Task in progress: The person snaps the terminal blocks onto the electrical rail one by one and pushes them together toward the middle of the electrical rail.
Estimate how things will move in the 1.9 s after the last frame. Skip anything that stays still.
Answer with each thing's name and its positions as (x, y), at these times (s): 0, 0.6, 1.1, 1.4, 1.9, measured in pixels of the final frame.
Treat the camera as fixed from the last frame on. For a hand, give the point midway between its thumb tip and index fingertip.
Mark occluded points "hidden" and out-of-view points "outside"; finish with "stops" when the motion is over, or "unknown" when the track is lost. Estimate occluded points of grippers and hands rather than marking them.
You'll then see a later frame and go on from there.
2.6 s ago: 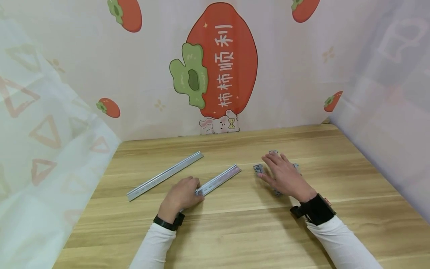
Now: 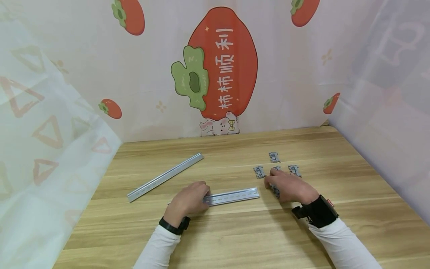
slotted metal DIN rail: (214, 200) (216, 199) (222, 200) (226, 200) (229, 201)
gray terminal block: (275, 190) (276, 189) (264, 182) (259, 179) (259, 179)
left hand: (204, 204) (206, 205) (212, 205) (216, 206) (220, 205)
right hand: (273, 195) (275, 195) (260, 186) (259, 181) (258, 182)

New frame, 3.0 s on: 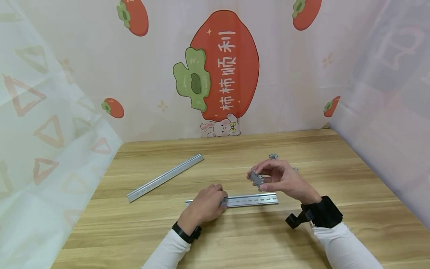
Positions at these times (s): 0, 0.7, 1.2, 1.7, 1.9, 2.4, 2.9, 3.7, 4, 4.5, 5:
gray terminal block: (256, 179) (245, 181) (238, 194) (236, 196) (236, 196) (235, 197) stops
right hand: (255, 181) (244, 182) (234, 195) (233, 199) (233, 200) (232, 201) (231, 203) stops

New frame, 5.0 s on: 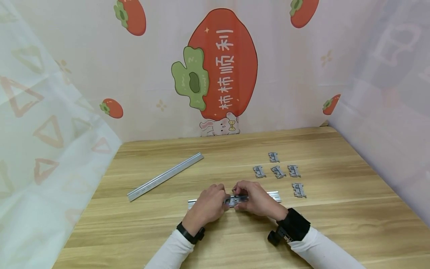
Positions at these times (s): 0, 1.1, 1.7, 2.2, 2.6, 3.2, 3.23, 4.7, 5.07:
right hand: (232, 203) (232, 205) (232, 203) (233, 203) (231, 204) (230, 203) (230, 203) (258, 174) (257, 175)

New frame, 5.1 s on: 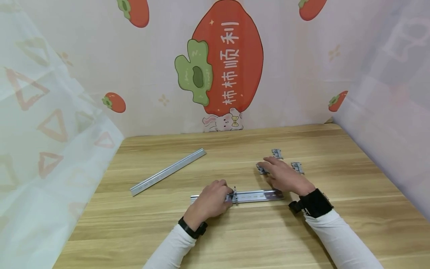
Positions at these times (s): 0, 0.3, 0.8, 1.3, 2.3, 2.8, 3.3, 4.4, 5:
gray terminal block: (262, 169) (262, 169) (263, 170) (263, 172) (265, 174) (262, 169) (256, 172) (243, 191) (243, 193)
right hand: (261, 172) (258, 171) (257, 173) (257, 175) (261, 178) (257, 174) (251, 175) (240, 193) (239, 197)

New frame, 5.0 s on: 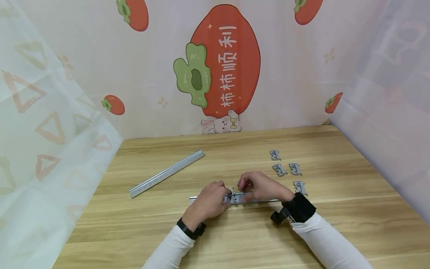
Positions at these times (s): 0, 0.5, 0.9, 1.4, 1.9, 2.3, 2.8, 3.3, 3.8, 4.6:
right hand: (238, 198) (238, 200) (239, 201) (239, 201) (239, 202) (238, 203) (234, 203) (234, 202) (237, 196) (274, 170)

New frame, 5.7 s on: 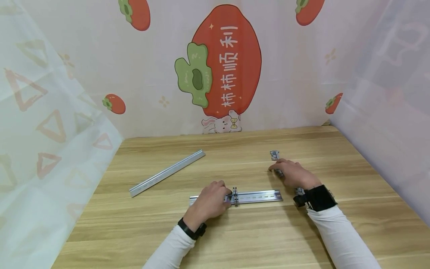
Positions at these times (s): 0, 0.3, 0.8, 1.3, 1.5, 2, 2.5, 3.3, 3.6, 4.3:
gray terminal block: (279, 172) (279, 173) (278, 173) (267, 170) (264, 172) (259, 174) (255, 178) (253, 179) (250, 182) (243, 190)
right hand: (276, 175) (276, 176) (273, 174) (262, 172) (259, 174) (254, 178) (250, 180) (248, 180) (246, 184) (239, 193)

